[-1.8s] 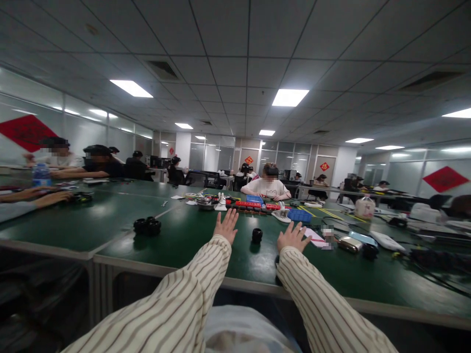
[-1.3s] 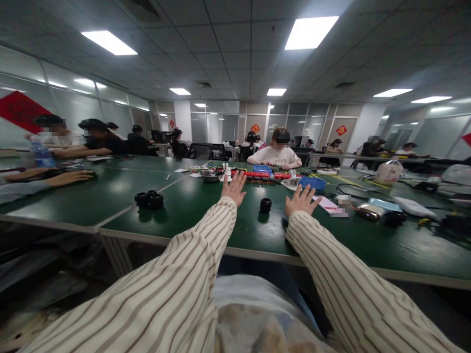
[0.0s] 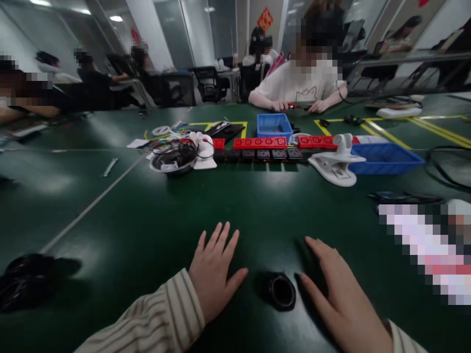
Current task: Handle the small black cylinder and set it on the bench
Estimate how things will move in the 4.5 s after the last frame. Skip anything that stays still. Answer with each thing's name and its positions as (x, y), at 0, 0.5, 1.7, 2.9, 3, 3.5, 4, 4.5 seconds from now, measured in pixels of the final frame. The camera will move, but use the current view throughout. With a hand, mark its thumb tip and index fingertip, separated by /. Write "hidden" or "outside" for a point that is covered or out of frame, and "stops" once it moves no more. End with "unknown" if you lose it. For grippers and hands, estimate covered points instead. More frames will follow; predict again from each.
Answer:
small black cylinder: (280, 291) (280, 291) (275, 290) (262, 295) (262, 295) (273, 298) (273, 314) (273, 313)
left hand: (245, 269)/(240, 235) (240, 253)/(239, 232) (271, 302)/(272, 273) (272, 319)/(278, 285) (272, 320)/(280, 275) (267, 309)/(272, 288) (272, 328)/(280, 275) (270, 330)/(276, 298)
right hand: (303, 281)/(305, 243) (326, 281)/(312, 251) (262, 336)/(271, 273) (275, 343)/(255, 313) (273, 350)/(252, 316) (264, 319)/(271, 292) outside/(259, 294) (271, 347)/(264, 312)

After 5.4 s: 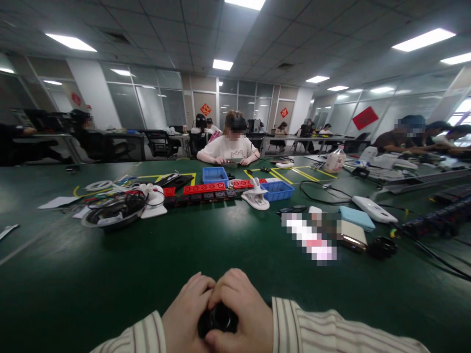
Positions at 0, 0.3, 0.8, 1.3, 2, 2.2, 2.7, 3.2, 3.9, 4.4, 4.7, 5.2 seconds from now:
small black cylinder: (219, 320) (210, 324) (218, 315) (215, 328) (209, 321) (218, 325) (207, 321) (215, 319) (221, 314) (219, 322) (218, 314) (217, 318)
left hand: (216, 340)/(220, 312) (221, 349)/(231, 302) (225, 345)/(220, 313) (224, 347)/(225, 294) (224, 351)/(229, 297) (229, 346)/(227, 292) (218, 346)/(222, 314) (222, 340)/(218, 313) outside/(225, 300) (212, 350)/(221, 318) outside/(222, 296) (216, 341)/(222, 312)
right hand: (204, 340)/(211, 313) (208, 350)/(198, 352) (198, 344)/(215, 307) outside/(204, 313) (208, 352)/(205, 344) outside/(206, 309) (209, 339)/(207, 342) (206, 352)/(212, 312) (215, 334)/(212, 294) (209, 341)/(203, 321) outside/(202, 290) (207, 340)/(209, 309)

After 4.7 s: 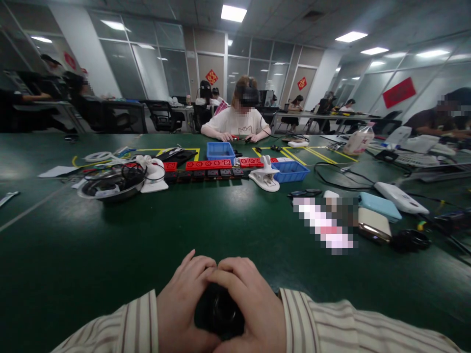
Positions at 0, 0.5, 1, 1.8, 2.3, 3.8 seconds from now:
small black cylinder: (220, 311) (219, 306) (222, 302) (220, 311) (220, 303) (235, 245)
left hand: (224, 338)/(225, 280) (217, 325)/(225, 296) (233, 351)/(225, 274) (231, 336)/(227, 275) (219, 324)/(226, 291) (195, 247)/(189, 223)
right hand: outside/(203, 278) (207, 330)/(210, 297) (213, 347)/(210, 275) (211, 341)/(202, 293) (207, 318)/(218, 295) (249, 336)/(231, 325)

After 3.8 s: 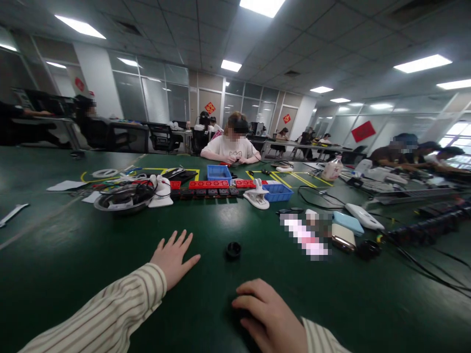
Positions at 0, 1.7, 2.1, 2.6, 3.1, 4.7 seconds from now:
small black cylinder: (233, 251) (233, 251) (232, 250) (378, 311) hidden hidden
right hand: (247, 316)/(234, 307) (382, 249)/(374, 246) (227, 254)/(227, 236) (365, 312)/(360, 296) (416, 236)/(422, 234) (327, 256)/(321, 255)

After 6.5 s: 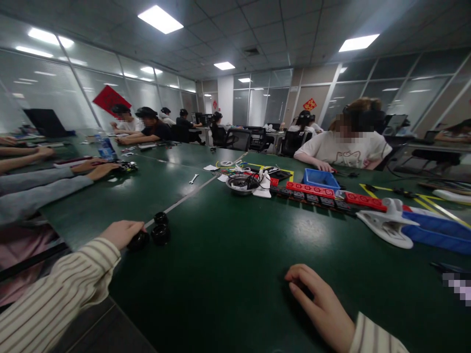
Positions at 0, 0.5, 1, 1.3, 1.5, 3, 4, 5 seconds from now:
small black cylinder: hidden hidden (253, 286) (320, 282) (324, 280) (315, 289) (315, 294) (316, 297)
right hand: (291, 282)/(286, 284) (291, 285)/(287, 292) (292, 311)/(286, 280) (322, 291)/(317, 267) (326, 293)/(318, 266) (333, 300)/(324, 294) (328, 305)/(325, 312) (331, 307)/(324, 312)

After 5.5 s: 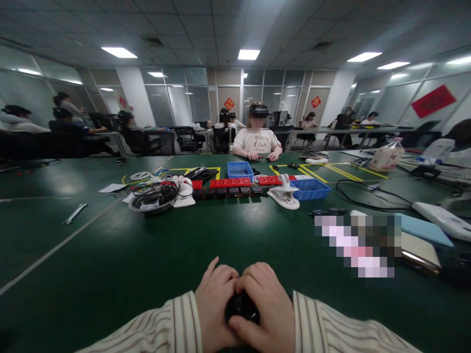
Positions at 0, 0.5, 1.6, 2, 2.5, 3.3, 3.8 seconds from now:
small black cylinder: (241, 310) (231, 311) (232, 313) (245, 315) (232, 314) (241, 316) (234, 309)
left hand: (246, 331)/(244, 297) (244, 345)/(249, 305) (244, 345)/(249, 305) (253, 350)/(246, 292) (246, 346)/(245, 310) (250, 340)/(243, 305) (248, 348)/(252, 294)
right hand: (231, 322)/(237, 298) (234, 349)/(236, 348) (235, 341)/(231, 342) (238, 352)/(237, 301) (234, 333)/(232, 336) (230, 327)/(234, 307) (235, 339)/(228, 338)

